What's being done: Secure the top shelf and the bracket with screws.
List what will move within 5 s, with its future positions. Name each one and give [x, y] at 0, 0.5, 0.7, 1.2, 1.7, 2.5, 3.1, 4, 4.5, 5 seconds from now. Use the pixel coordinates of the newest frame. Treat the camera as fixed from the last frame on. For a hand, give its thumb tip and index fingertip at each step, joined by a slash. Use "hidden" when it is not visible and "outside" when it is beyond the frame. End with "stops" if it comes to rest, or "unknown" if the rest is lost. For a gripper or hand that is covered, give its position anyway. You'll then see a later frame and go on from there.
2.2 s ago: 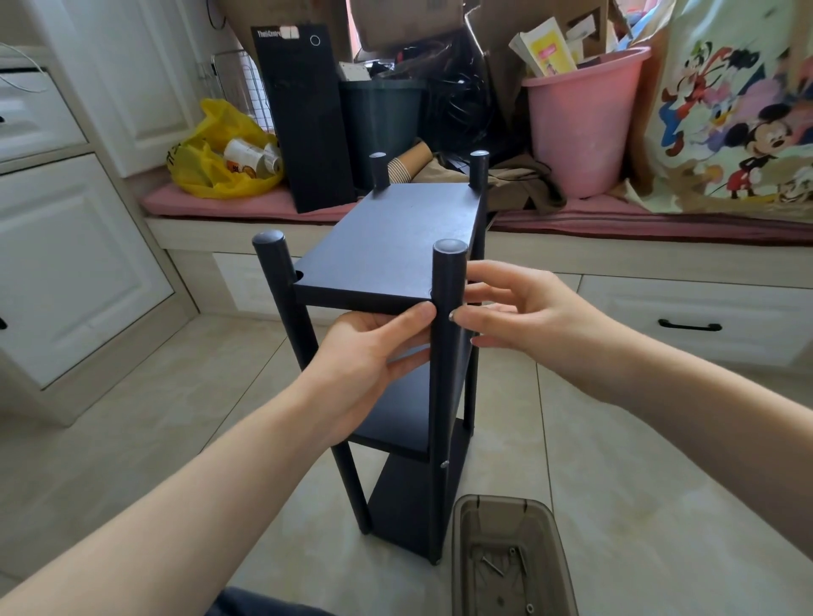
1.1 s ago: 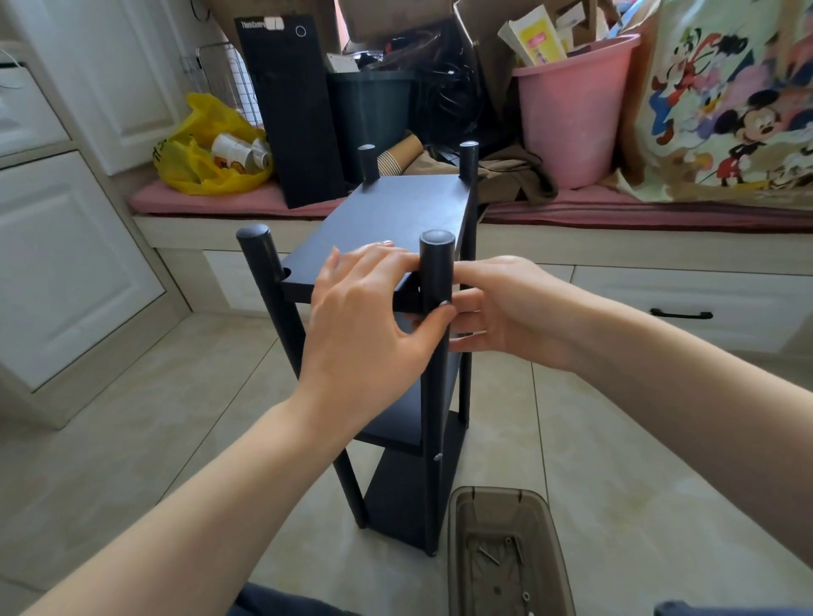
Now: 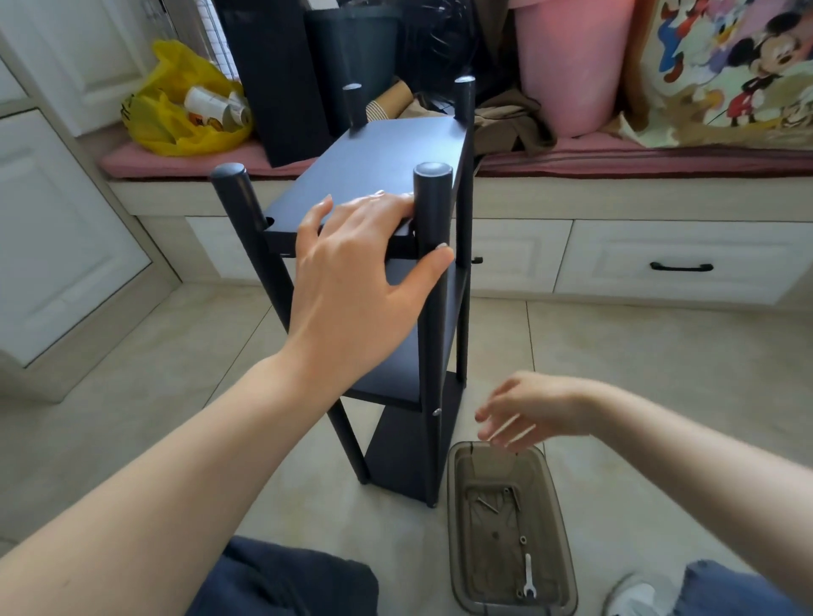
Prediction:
black three-tier shelf rack: [406, 337] [427, 335] [432, 328] [439, 324] [429, 322] [396, 346] [318, 308] [222, 348] [275, 361] [338, 388]
left hand: [445, 244]/[425, 211] [452, 240]/[426, 222] [450, 241]/[425, 226] [449, 239]/[422, 227] [455, 239]/[431, 221] [435, 235]/[410, 204] [301, 195]/[292, 178] [91, 282]/[83, 275] [131, 421]/[135, 411] [243, 503]/[234, 498]
right hand: [485, 413]/[482, 422] [505, 526]/[496, 522] [509, 532]/[502, 530] [505, 518]/[499, 514] [488, 459]/[489, 464] [433, 325]/[417, 334] [360, 306]/[349, 317] [243, 318]/[241, 325] [270, 379]/[270, 388] [331, 429]/[333, 435]

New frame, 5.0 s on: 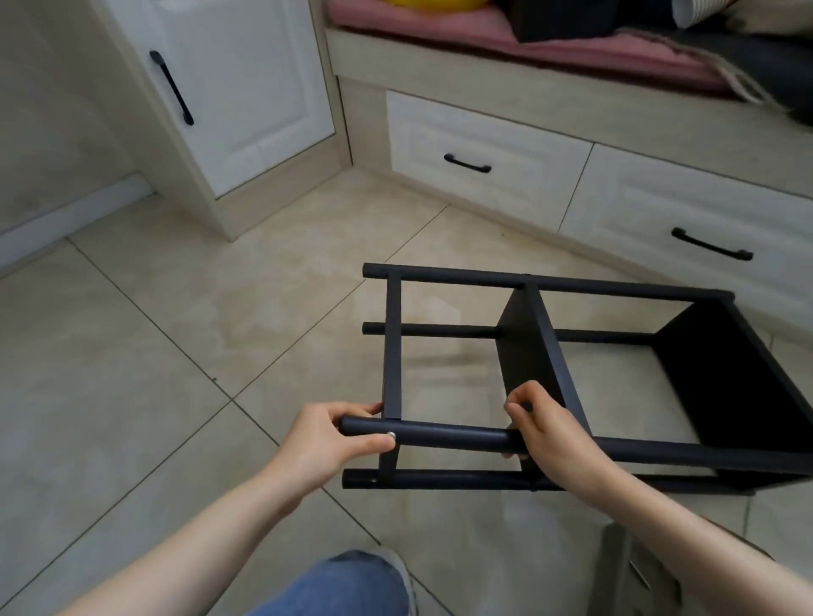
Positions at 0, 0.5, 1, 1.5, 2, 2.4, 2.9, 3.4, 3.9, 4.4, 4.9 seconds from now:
black three-tier shelf rack: [540, 362] [531, 389] [526, 388] [522, 390] [528, 395] [527, 397] [527, 397] [524, 389] stops
left hand: [391, 442]/[382, 430] [391, 496]/[379, 482] [389, 509]/[377, 493] [395, 509]/[381, 475] [394, 504]/[402, 437] stops
right hand: [508, 405]/[509, 414] [499, 432]/[503, 446] [425, 440]/[422, 443] [416, 444]/[413, 447] [408, 473]/[405, 470] [395, 467]/[392, 471] [393, 475]/[393, 476] [389, 476]/[391, 484] stops

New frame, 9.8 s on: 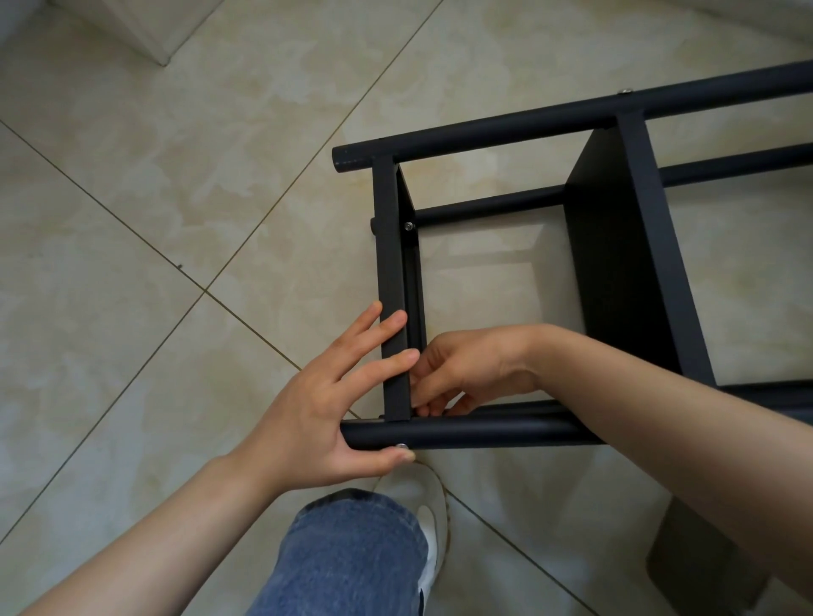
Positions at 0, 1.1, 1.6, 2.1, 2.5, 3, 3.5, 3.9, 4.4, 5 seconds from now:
black three-tier shelf rack: [631, 260] [630, 262] [643, 275] [666, 268] [681, 252] outside hidden hidden hidden hidden
left hand: [415, 440]/[416, 348] [415, 448]/[414, 349] [414, 452]/[377, 367] [415, 426]/[399, 357] [398, 403]/[393, 343] outside unknown
right hand: [405, 405]/[407, 419] [408, 392]/[406, 414] [461, 418]/[449, 403] [527, 419]/[495, 390] [540, 403]/[510, 381] [755, 237]/[711, 196] unknown

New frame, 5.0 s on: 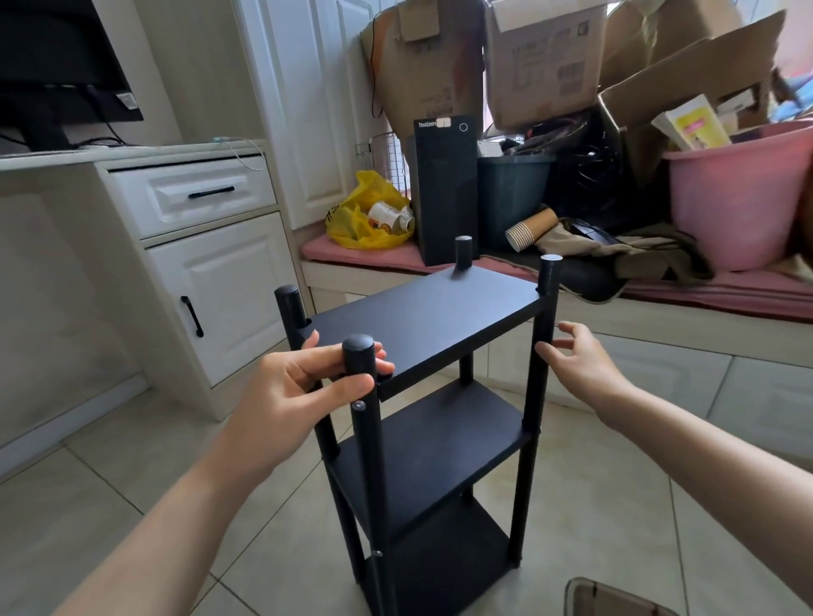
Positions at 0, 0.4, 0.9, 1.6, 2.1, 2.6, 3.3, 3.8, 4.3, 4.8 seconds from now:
black three-tier shelf rack: [432, 451] [436, 445] [431, 436] [460, 446] [468, 448] [472, 429] [506, 441] [511, 453] stops
left hand: [365, 379]/[383, 364] [358, 366]/[375, 351] [308, 334]/[314, 306] [310, 317]/[302, 293] [341, 315]/[337, 306] [560, 392]/[555, 390] [559, 372]/[565, 359] [559, 377]/[572, 363] [563, 376]/[577, 364] [562, 378]/[580, 368]
right hand: [538, 339]/[557, 323] [536, 341]/[540, 334] [531, 353]/[535, 342] [550, 401]/[553, 382] [556, 409]/[559, 397] [603, 360]/[597, 339] [596, 342]/[579, 320] [590, 351]/[576, 318] [588, 355]/[582, 323] [643, 439]/[639, 433]

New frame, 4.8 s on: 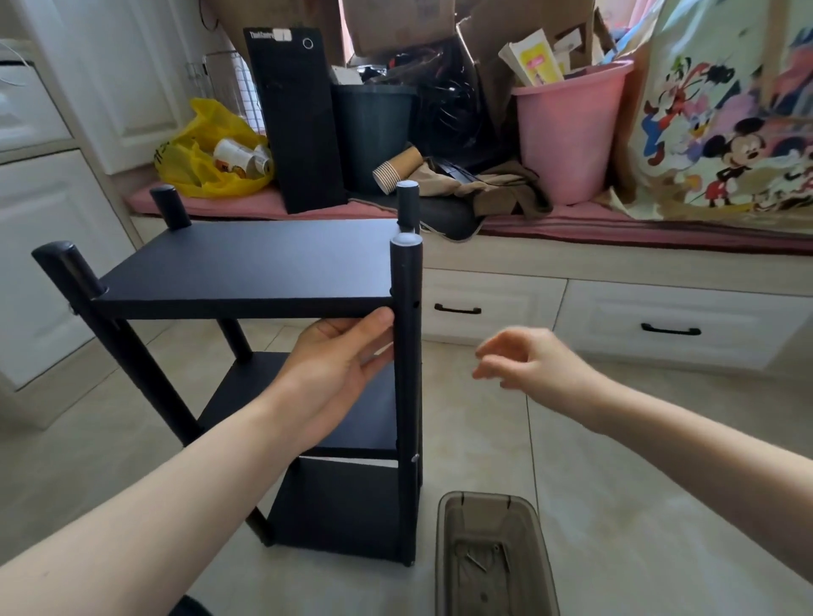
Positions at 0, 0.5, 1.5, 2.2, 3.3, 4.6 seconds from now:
black three-tier shelf rack: [337, 406] [346, 411] [368, 389] [359, 397] [332, 411] [332, 412]
silver screw: [475, 561] [475, 561] hidden hidden [407, 295] [416, 303]
right hand: [478, 363]/[475, 359] [474, 541]/[480, 544] [461, 568]/[468, 554] [478, 544]/[477, 550] [426, 336]/[430, 324] [427, 340]/[435, 326]

